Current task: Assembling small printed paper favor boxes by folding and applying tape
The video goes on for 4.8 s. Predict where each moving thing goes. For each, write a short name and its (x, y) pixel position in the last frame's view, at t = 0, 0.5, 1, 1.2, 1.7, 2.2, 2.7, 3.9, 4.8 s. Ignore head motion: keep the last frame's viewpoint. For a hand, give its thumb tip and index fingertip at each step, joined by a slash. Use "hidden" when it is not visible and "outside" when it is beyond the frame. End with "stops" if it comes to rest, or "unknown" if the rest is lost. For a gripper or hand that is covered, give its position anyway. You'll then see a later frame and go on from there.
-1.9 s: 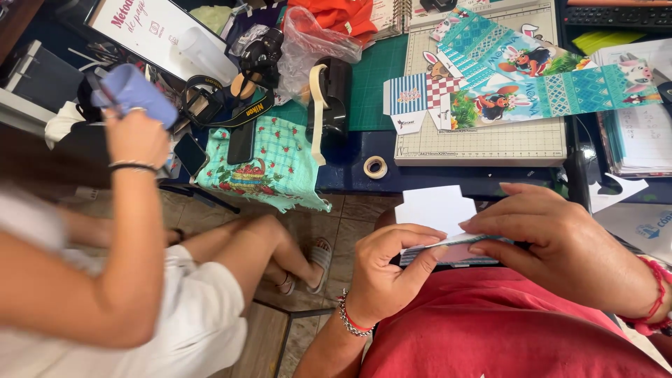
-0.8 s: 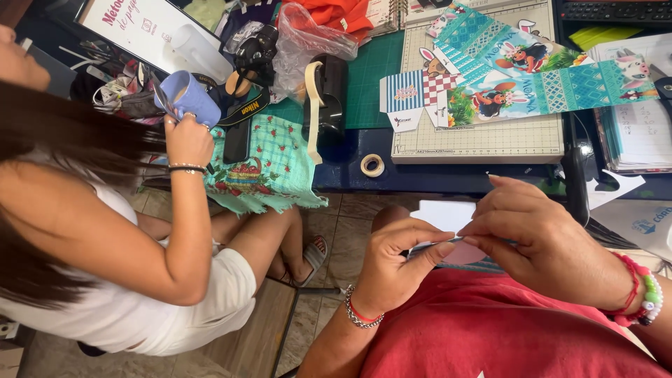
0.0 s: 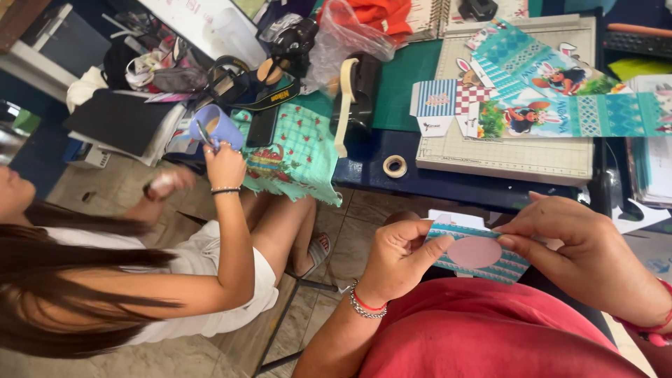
teal and white striped paper box template: (475, 249) (465, 245) (466, 246) (465, 243) (457, 233) (467, 247) (463, 240) (486, 261) (486, 278)
left hand: (449, 241)/(452, 231) (458, 241)/(468, 235) (460, 246)/(464, 227) (459, 246)/(466, 233) (459, 246)/(448, 238) (456, 244)/(453, 233) (458, 243)/(457, 234) (450, 257)/(439, 239) (473, 268)/(467, 247)
right hand: (503, 243)/(497, 236) (470, 238)/(464, 218) (472, 238)/(469, 219) (476, 243)/(468, 221) (477, 243)/(469, 235) (476, 241)/(478, 216) (479, 237)/(476, 229) (508, 229)/(508, 199) (513, 267)/(506, 249)

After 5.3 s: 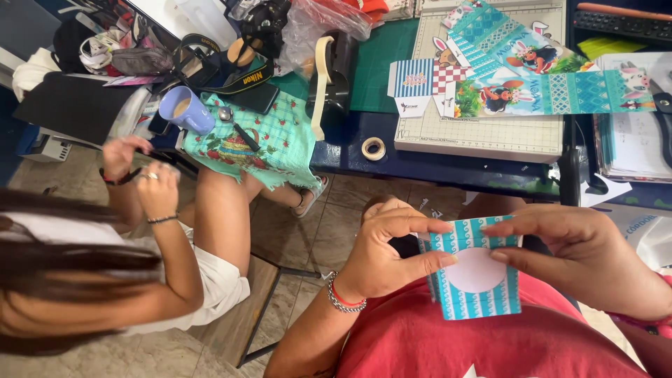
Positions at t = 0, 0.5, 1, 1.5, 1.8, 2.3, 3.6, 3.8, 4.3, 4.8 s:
teal and white striped paper box template: (474, 268) (481, 253) (480, 245) (472, 249) (470, 248) (460, 248) (468, 237) (466, 239) (476, 237) (476, 238)
left hand: (454, 262)/(450, 231) (471, 257)/(465, 235) (470, 254)/(468, 248) (467, 250)/(465, 255) (464, 249)/(464, 254) (447, 246)/(441, 247) (445, 224)/(445, 182) (442, 224)/(421, 192) (446, 232)/(455, 215) (452, 236)/(449, 210)
right hand: (499, 256)/(488, 233) (504, 266)/(506, 237) (511, 257)/(504, 244) (498, 253)/(493, 247) (492, 254)/(485, 244) (504, 251)/(497, 244) (485, 242)/(469, 178) (496, 242)/(500, 186) (499, 235)/(495, 219) (499, 243)/(496, 216)

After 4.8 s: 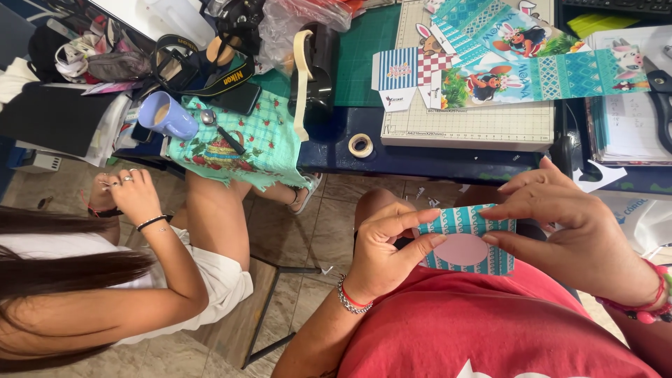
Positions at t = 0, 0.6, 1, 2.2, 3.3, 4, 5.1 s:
teal and white striped paper box template: (466, 239) (465, 224) (468, 226) (472, 232) (472, 221) (488, 246) (468, 235)
left hand: (441, 238)/(436, 212) (445, 238)/(439, 222) (440, 237)/(439, 233) (439, 241)/(433, 242) (438, 231)/(430, 212) (472, 241)/(467, 216) (464, 241)/(460, 239)
right hand: (490, 243)/(486, 216) (490, 235)/(492, 220) (485, 235)/(486, 231) (471, 252)/(481, 212) (510, 244)/(514, 180) (503, 242)/(495, 214) (508, 235)/(493, 230)

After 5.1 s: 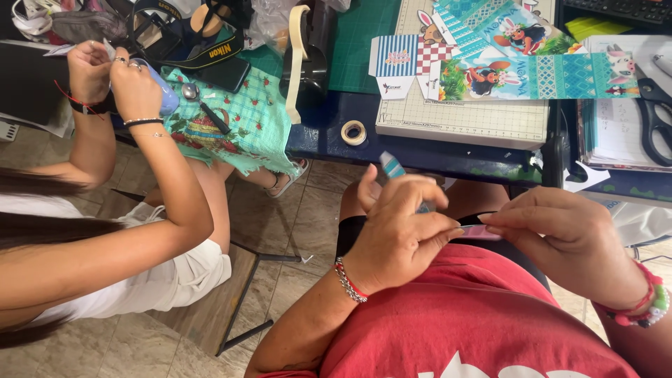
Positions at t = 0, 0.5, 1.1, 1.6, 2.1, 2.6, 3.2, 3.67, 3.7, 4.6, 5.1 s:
teal and white striped paper box template: (462, 228) (479, 208) (463, 215) (472, 217) (469, 187) (462, 171) (464, 191) (459, 207) (459, 207) (471, 238) (471, 228)
left hand: (460, 233)/(454, 231) (446, 211)/(440, 204) (439, 205)/(427, 195) (454, 213)/(453, 191) (455, 211)/(460, 193) (452, 216)/(455, 209) (459, 223)/(471, 215) (433, 214)/(441, 174) (436, 217)/(442, 170) (459, 231)/(442, 204) (475, 233)/(461, 201)
right hand: (501, 229)/(487, 224) (496, 216)/(499, 147) (498, 216)/(488, 182) (492, 217)/(497, 192) (497, 213)/(505, 194) (502, 212)/(500, 204) (500, 224)/(496, 223) (499, 217)/(501, 183) (498, 219)/(498, 188) (483, 232)/(483, 193) (486, 231)/(473, 210)

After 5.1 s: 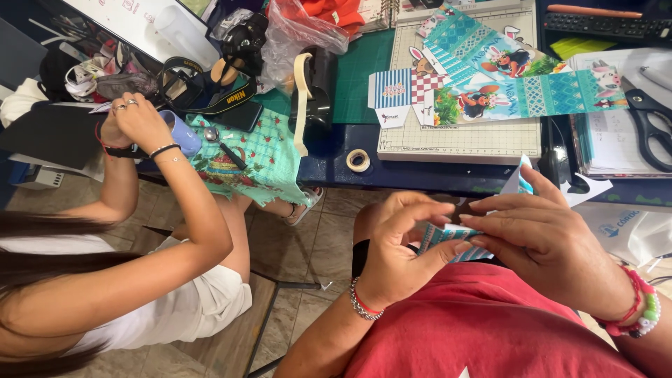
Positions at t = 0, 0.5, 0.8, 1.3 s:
teal and white striped paper box template: (462, 239) (479, 228) (479, 231) (463, 239)
left hand: (465, 243)/(450, 215) (460, 243)/(448, 234) (457, 242)/(448, 234) (428, 230)/(419, 214)
right hand: (478, 241)/(463, 222) (489, 233)/(483, 227) (484, 236)/(485, 238) (485, 250)/(479, 211)

